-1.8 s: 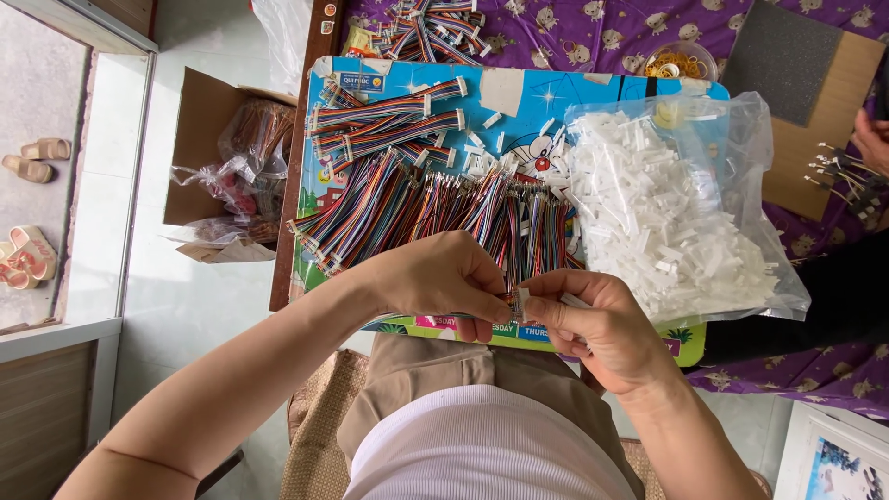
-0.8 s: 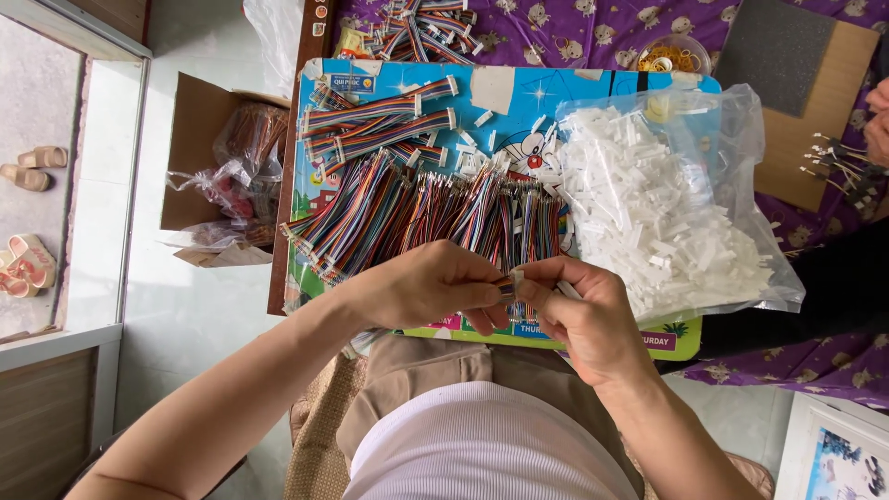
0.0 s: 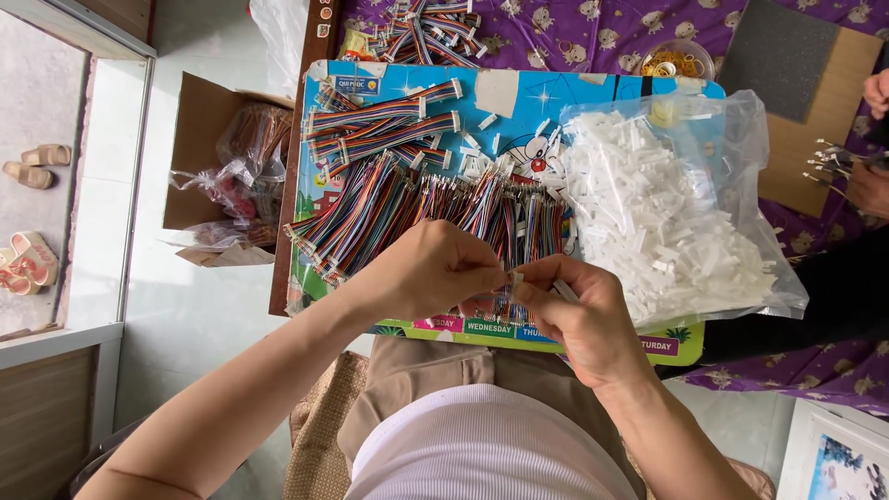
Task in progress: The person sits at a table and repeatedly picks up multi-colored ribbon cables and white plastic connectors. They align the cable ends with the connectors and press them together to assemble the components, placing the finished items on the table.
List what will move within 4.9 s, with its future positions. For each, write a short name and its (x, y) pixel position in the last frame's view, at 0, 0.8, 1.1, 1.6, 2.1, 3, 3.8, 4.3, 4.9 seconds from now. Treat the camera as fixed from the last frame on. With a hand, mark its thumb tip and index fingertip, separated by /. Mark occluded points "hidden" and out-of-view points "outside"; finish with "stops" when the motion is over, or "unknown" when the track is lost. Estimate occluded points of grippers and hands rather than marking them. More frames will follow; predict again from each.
multi-colored ribbon cable: (433, 289) (425, 289) (423, 286) (434, 287) (432, 275) (427, 262) (427, 272) (421, 277) (425, 280)
left hand: (501, 277)/(494, 300) (497, 285)/(481, 312) (495, 294)/(484, 318) (498, 287)/(487, 312) (500, 285)/(488, 302) (496, 278)/(484, 278) (493, 290)/(488, 292) (486, 296)/(476, 297) (497, 292)/(493, 292)
right hand: (516, 293)/(516, 282) (508, 294)/(509, 283) (504, 303)/(506, 293) (520, 292)/(518, 282) (520, 298)/(517, 285) (523, 275)/(517, 268) (517, 287)/(512, 277) stops

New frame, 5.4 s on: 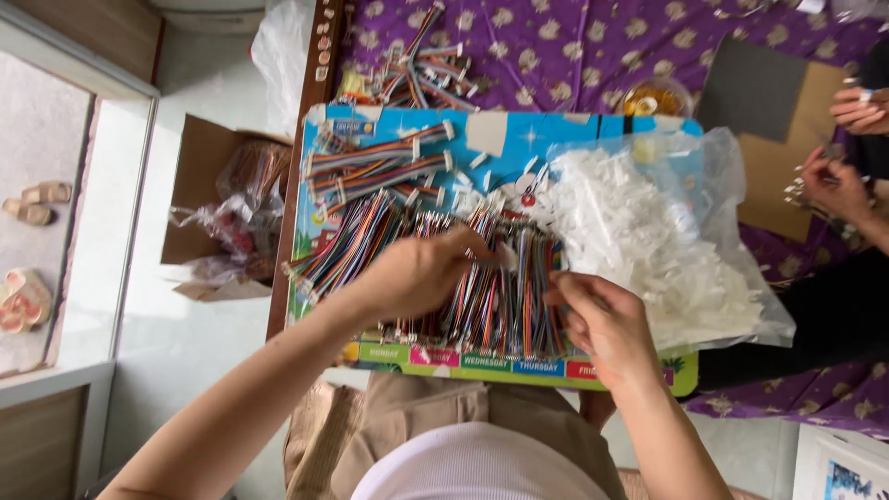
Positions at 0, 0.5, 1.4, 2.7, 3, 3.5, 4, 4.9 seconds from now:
multi-colored ribbon cable: (438, 260) (406, 109) stops
white plastic connector: (506, 257) (458, 95) stops
multi-colored ribbon cable: hidden (548, 291) (556, 230) (511, 350) (514, 359) (512, 354) (512, 358) (486, 320)
handful of white plastic connectors: hidden hidden hidden (603, 359) (604, 352) (605, 340) (605, 340) (565, 305)
left hand: (468, 273)/(478, 261) (472, 208)/(483, 186) (551, 304)/(544, 300) (561, 321)/(537, 348) (556, 333)/(561, 351) (548, 325)/(553, 335) (555, 330)/(556, 341) (548, 275)/(553, 288)
right hand: (560, 279)/(552, 279) (543, 344)/(561, 364) (547, 339)/(553, 361) (545, 281)/(534, 296) (568, 257)/(544, 273) (563, 266)/(546, 278) (567, 271)/(547, 292) (579, 271)/(558, 256)

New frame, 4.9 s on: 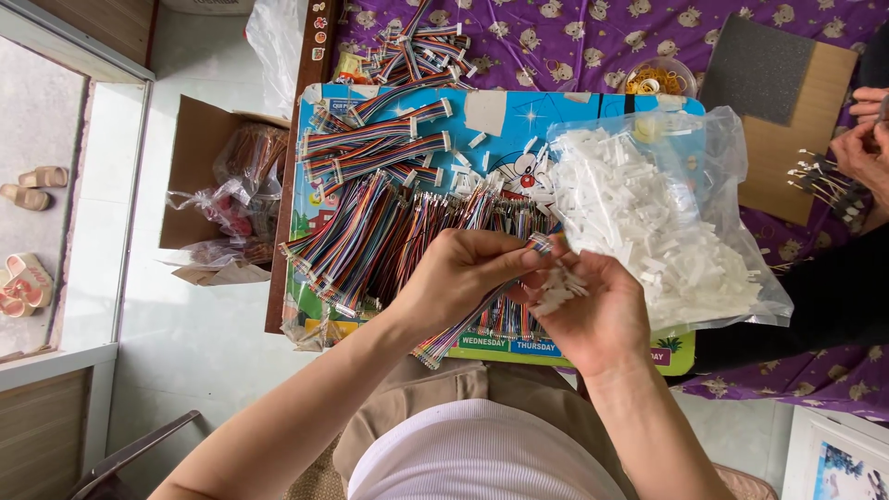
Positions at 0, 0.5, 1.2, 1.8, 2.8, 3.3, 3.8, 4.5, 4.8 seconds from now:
multi-colored ribbon cable: (481, 303) (490, 330) (437, 336) (429, 327) (437, 327) (433, 321) (429, 316) (433, 308) (416, 296)
white plastic connector: hidden (534, 266) (517, 300) (522, 312) (523, 316) (515, 304) (514, 302) (517, 298) (512, 307)
handful of white plastic connectors: (560, 289) (558, 298) (555, 344) (569, 338) (571, 313) (566, 316) (566, 314) (567, 309) (560, 318)
left hand: (542, 258)/(547, 270) (540, 306)/(547, 309) (508, 333)/(516, 333) (500, 333)/(501, 334) (504, 333)/(508, 332) (505, 320)/(503, 331) (493, 312)/(486, 340) (496, 299)/(496, 326) (492, 301)/(476, 326)
right hand: (574, 256)/(553, 241) (541, 268)/(536, 243) (529, 319)/(514, 298) (532, 314)/(517, 294) (528, 317)/(519, 307) (514, 310)/(514, 302) (516, 312)/(515, 303) (518, 309)/(517, 297) (507, 319)/(509, 309)

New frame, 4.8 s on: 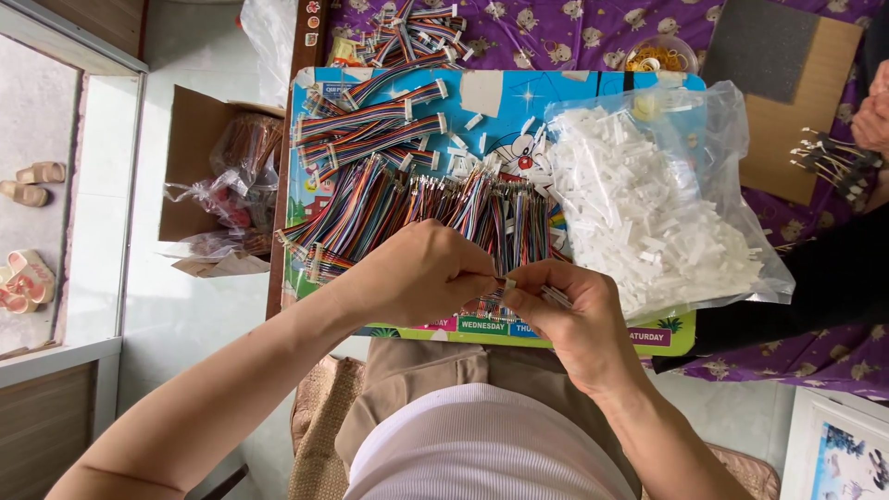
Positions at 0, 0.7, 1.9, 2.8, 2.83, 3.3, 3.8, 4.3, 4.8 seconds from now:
multi-colored ribbon cable: (408, 272) (417, 285) (431, 278) (393, 125) stops
white plastic connector: (508, 286) (514, 273) (521, 278) (447, 102) stops
multi-colored ribbon cable: hidden hidden hidden (520, 248) (519, 245) (547, 192) (525, 195) (538, 218) (493, 245)
left hand: (488, 279)/(472, 305) (500, 276)/(489, 283) (501, 255)/(491, 273) (513, 281)/(499, 289) (514, 281)/(504, 288) (545, 276)/(554, 286) (543, 283)/(550, 295) (551, 289)/(534, 314) (473, 170)/(495, 168)
right hand: (504, 298)/(505, 288) (515, 279)/(513, 269) (523, 283)/(515, 267) (505, 313)/(512, 316) (510, 309)/(516, 313) (527, 292)/(527, 310) (536, 301)/(533, 309) (537, 314)/(523, 314) (521, 339)/(544, 369)

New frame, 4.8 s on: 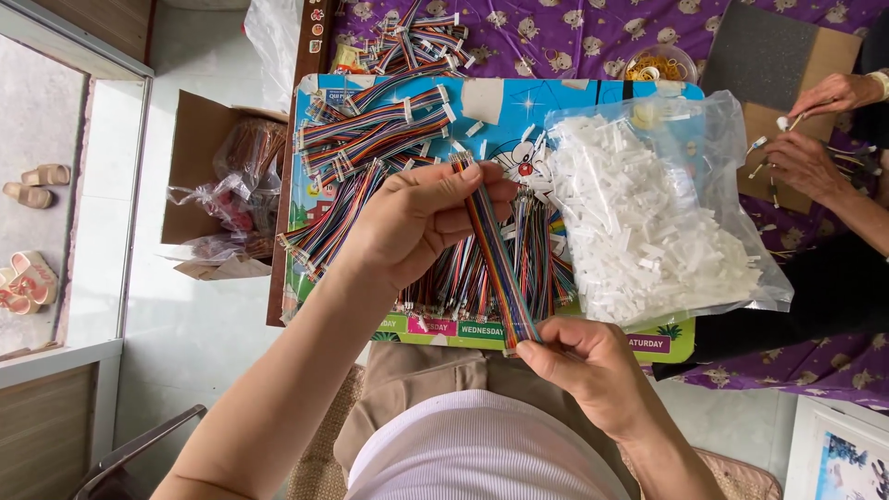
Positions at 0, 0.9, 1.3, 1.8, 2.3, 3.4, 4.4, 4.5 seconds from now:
multi-colored ribbon cable: (493, 253) (504, 321) (503, 310) (504, 316) (499, 334) (458, 321) (455, 310) (455, 310)
white plastic connector: hidden hidden hidden hidden hidden (539, 269) (543, 295) (543, 295)
handful of white plastic connectors: hidden hidden hidden hidden hidden (561, 315) (567, 333) (567, 335)
left hand: (474, 178)/(495, 177) (553, 293)/(510, 317) (548, 286)/(542, 304) (541, 288)/(530, 311) (546, 297)/(530, 319) (520, 317)/(525, 316) (526, 312)/(529, 318) (524, 308)/(527, 313)
right hand: (520, 347)/(543, 376) (560, 258)/(557, 267) (566, 250)/(559, 271) (569, 261)/(552, 259) (566, 262)/(545, 264) (544, 278)/(519, 264) (541, 306)/(524, 284) (542, 306)/(527, 297)

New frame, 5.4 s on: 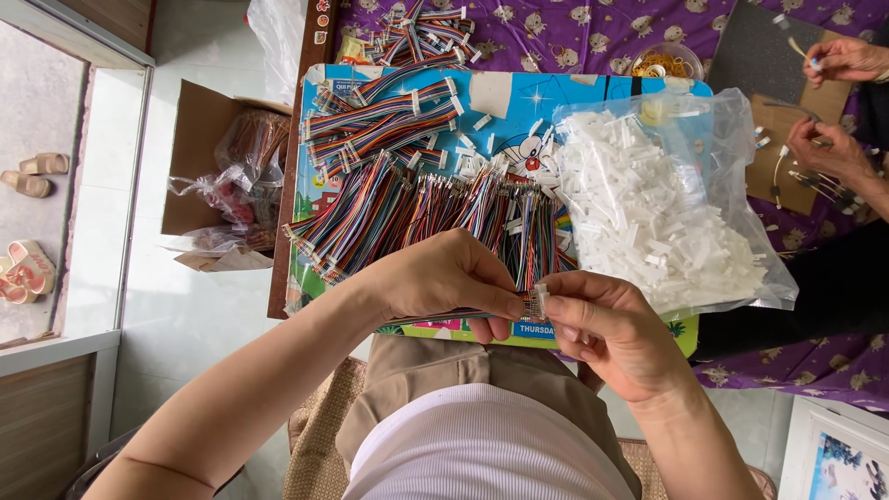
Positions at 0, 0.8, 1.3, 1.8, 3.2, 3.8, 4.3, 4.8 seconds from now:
handful of white plastic connectors: (579, 333) (583, 330) (586, 332) (585, 331) (573, 308) hidden hidden hidden
left hand: (521, 317)/(522, 316) (523, 312)/(523, 311) (525, 315)/(527, 312) (523, 313)/(523, 313) (520, 298)/(505, 324) (514, 271)/(496, 298) (509, 272)/(486, 302) (515, 266)/(487, 298)
right hand: (555, 308)/(537, 290) (555, 308)/(539, 292) (554, 309)/(539, 295) (549, 304)/(538, 293) (524, 304)/(525, 294) (542, 303)/(536, 293) stops

